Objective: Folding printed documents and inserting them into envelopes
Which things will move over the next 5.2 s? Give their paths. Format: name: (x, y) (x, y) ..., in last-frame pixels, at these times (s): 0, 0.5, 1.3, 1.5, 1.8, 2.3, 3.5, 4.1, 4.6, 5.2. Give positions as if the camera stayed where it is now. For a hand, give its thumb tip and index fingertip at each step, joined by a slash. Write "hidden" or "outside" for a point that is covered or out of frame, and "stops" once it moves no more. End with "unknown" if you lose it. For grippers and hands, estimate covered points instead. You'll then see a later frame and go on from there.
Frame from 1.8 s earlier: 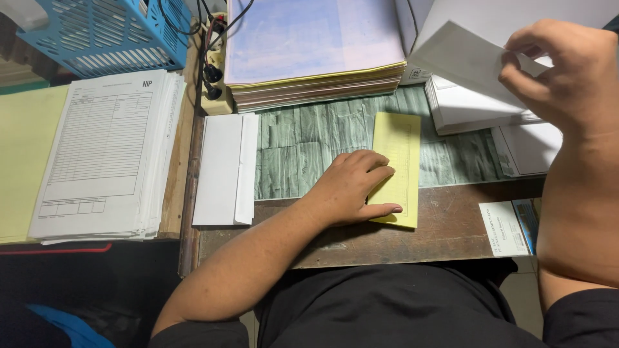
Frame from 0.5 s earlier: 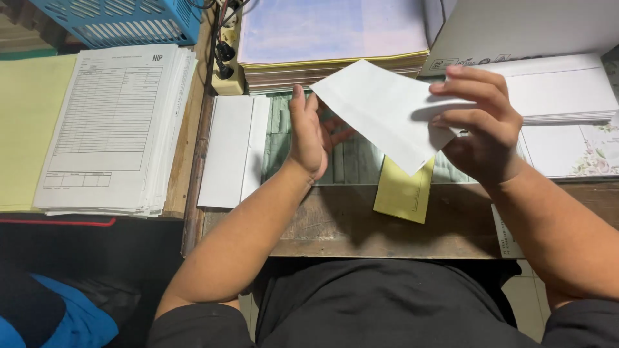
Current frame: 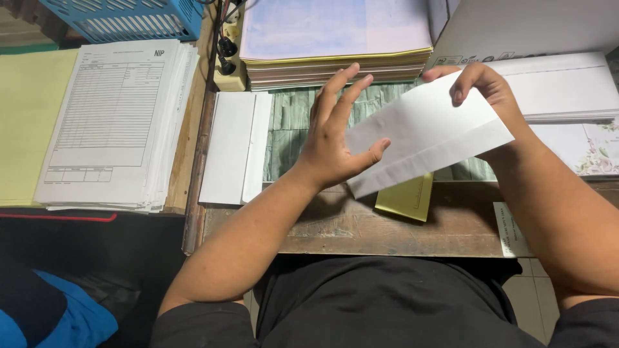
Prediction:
white envelope: (426, 133) (375, 113) (384, 124) (382, 124) (379, 104) (394, 108) (404, 98) (392, 99) (408, 127) (376, 98)
left hand: (388, 140)/(370, 81) (359, 109)/(356, 99) (392, 131)/(386, 130) (389, 133)/(378, 127) (367, 107)/(346, 92) (387, 135)/(342, 66) (367, 140)/(374, 102) (358, 122)/(375, 99) (369, 125)/(377, 117) (348, 115)/(348, 110)
right hand: (449, 103)/(465, 102) (438, 87)/(408, 85) (381, 143)/(391, 89) (383, 145)/(391, 88) (404, 122)/(404, 98) (396, 127)/(395, 104) (390, 134)/(391, 118) (418, 105)/(418, 75) (418, 105)/(425, 98) (398, 147)/(394, 79)

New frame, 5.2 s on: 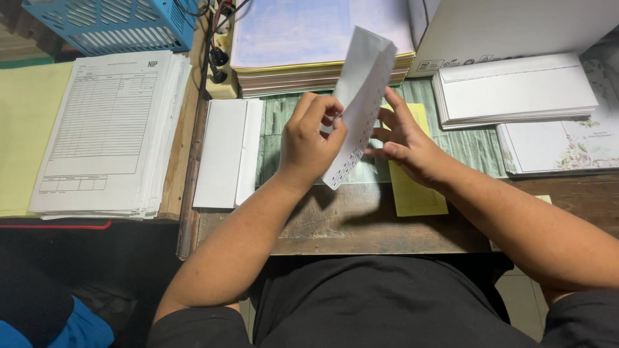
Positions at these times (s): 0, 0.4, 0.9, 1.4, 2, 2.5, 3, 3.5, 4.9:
white envelope: (362, 102) (369, 113) (348, 106) (350, 105) (344, 106) (345, 109) (337, 107) stops
folded yellow document: (415, 169) (415, 169) (415, 169) (389, 171) (444, 112) (423, 130) (400, 113) (385, 125) (374, 128)
left hand: (336, 119)/(335, 114) (350, 131)/(333, 82) (331, 111)/(315, 74) (336, 111)/(313, 74) (341, 114)/(300, 73) (347, 120)/(302, 74) (350, 124)/(301, 75) (357, 131)/(306, 74) (364, 135)/(307, 77)
right hand: (383, 148)/(378, 84) (391, 118)/(388, 93) (405, 140)/(383, 133) (405, 151)/(399, 145) (456, 72)/(396, 93) (459, 102)/(387, 83) (414, 94)/(410, 76) (390, 118)/(424, 49) (390, 125)/(404, 87)

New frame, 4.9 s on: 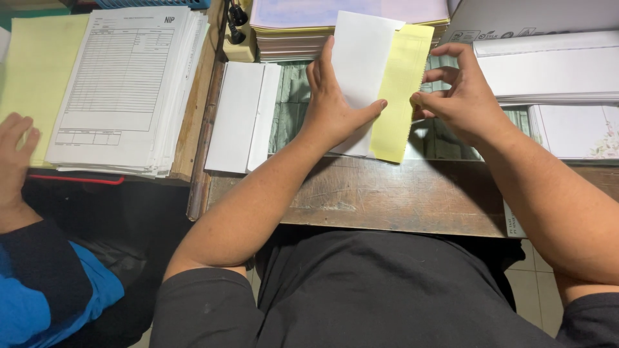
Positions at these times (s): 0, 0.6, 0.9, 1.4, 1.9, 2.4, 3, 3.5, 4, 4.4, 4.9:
white envelope: (362, 79) (382, 90) (386, 93) (387, 87) (380, 86) (371, 89) (274, 86) (252, 106) (239, 112) stops
left hand: (385, 108)/(330, 40) (400, 117)/(343, 42) (403, 123)/(348, 46) (372, 88)/(342, 43) (372, 91)/(345, 52) (380, 91)/(331, 39) (295, 123)/(274, 75) (270, 129)/(245, 101) (317, 91)/(275, 34) (354, 104)/(362, 64) (372, 139)/(373, 128)
right hand: (414, 98)/(433, 57) (401, 101)/(417, 71) (400, 104)/(409, 72) (403, 99)/(416, 69) (423, 78)/(445, 46) (423, 83)/(390, 93) (415, 104)/(373, 98) (406, 107)/(373, 108) (399, 113)/(372, 115) (393, 130)/(371, 119) (391, 150)/(378, 134)

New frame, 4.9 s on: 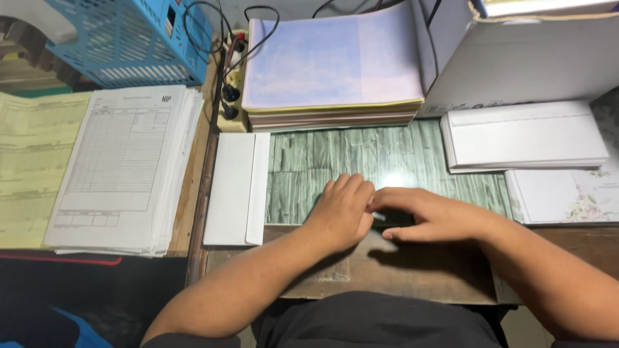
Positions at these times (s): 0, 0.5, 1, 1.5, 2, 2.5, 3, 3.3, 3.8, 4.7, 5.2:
pink and blue sheet: (332, 58) (332, 58) (332, 58) (332, 58) (332, 58) (332, 58) (332, 58) (332, 58) (332, 58) (330, 64) (320, 67)
yellow printed form sheet: hidden hidden hidden hidden hidden hidden hidden hidden hidden (375, 84) (334, 75)
left hand: (365, 214)/(365, 205) (366, 217)/(369, 206) (365, 212)/(368, 202) (359, 212)/(358, 208) (361, 211)/(358, 210) (358, 221)/(356, 214) (346, 168)/(345, 177) (321, 158)/(338, 144) (326, 120)/(336, 108) (322, 115)/(327, 114) (315, 109)/(324, 104)
right hand: (382, 238)/(370, 217) (387, 231)/(378, 217) (386, 233)/(372, 212) (384, 237)/(373, 212) (398, 279)/(367, 212) (384, 289)/(359, 218) (379, 282)/(351, 218) stops

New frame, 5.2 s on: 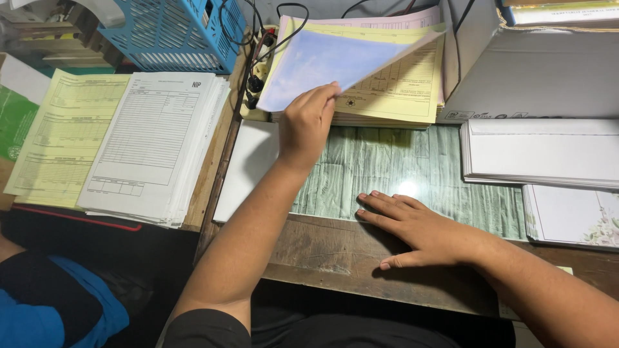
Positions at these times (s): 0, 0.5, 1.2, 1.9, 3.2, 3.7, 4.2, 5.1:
pink and blue sheet: (343, 60) (391, 184) (378, 192) (370, 194) (363, 193) stops
left hand: (332, 95)/(341, 91) (365, 221)/(368, 224) (376, 217)/(379, 190) (377, 221)/(379, 175) (385, 228)/(383, 165) stops
right hand: (374, 271)/(356, 212) (463, 164)/(464, 143) (458, 175)/(446, 171) (419, 198)/(416, 173) (413, 214)/(406, 176) (414, 216)/(408, 174) (420, 213)/(410, 175) (425, 211)/(413, 172)

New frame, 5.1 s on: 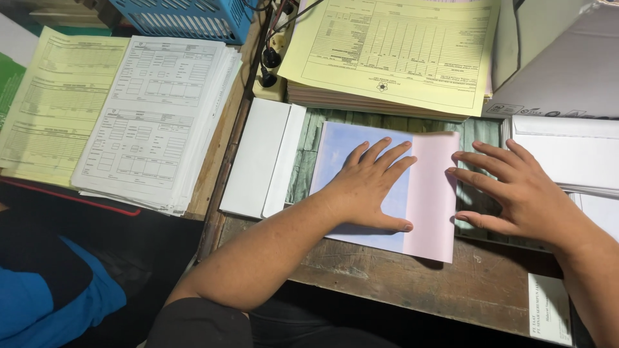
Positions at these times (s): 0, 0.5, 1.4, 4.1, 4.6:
pink and blue sheet: (384, 190) (386, 190) (386, 190) (374, 234) (384, 193)
left hand: (410, 230)/(413, 158) (410, 230)/(415, 158) (409, 243)/(416, 157) (390, 293)/(410, 194) (407, 249)/(413, 159)
right hand: (458, 217)/(449, 173) (445, 224)/(447, 169) (444, 257)/(446, 167) unknown

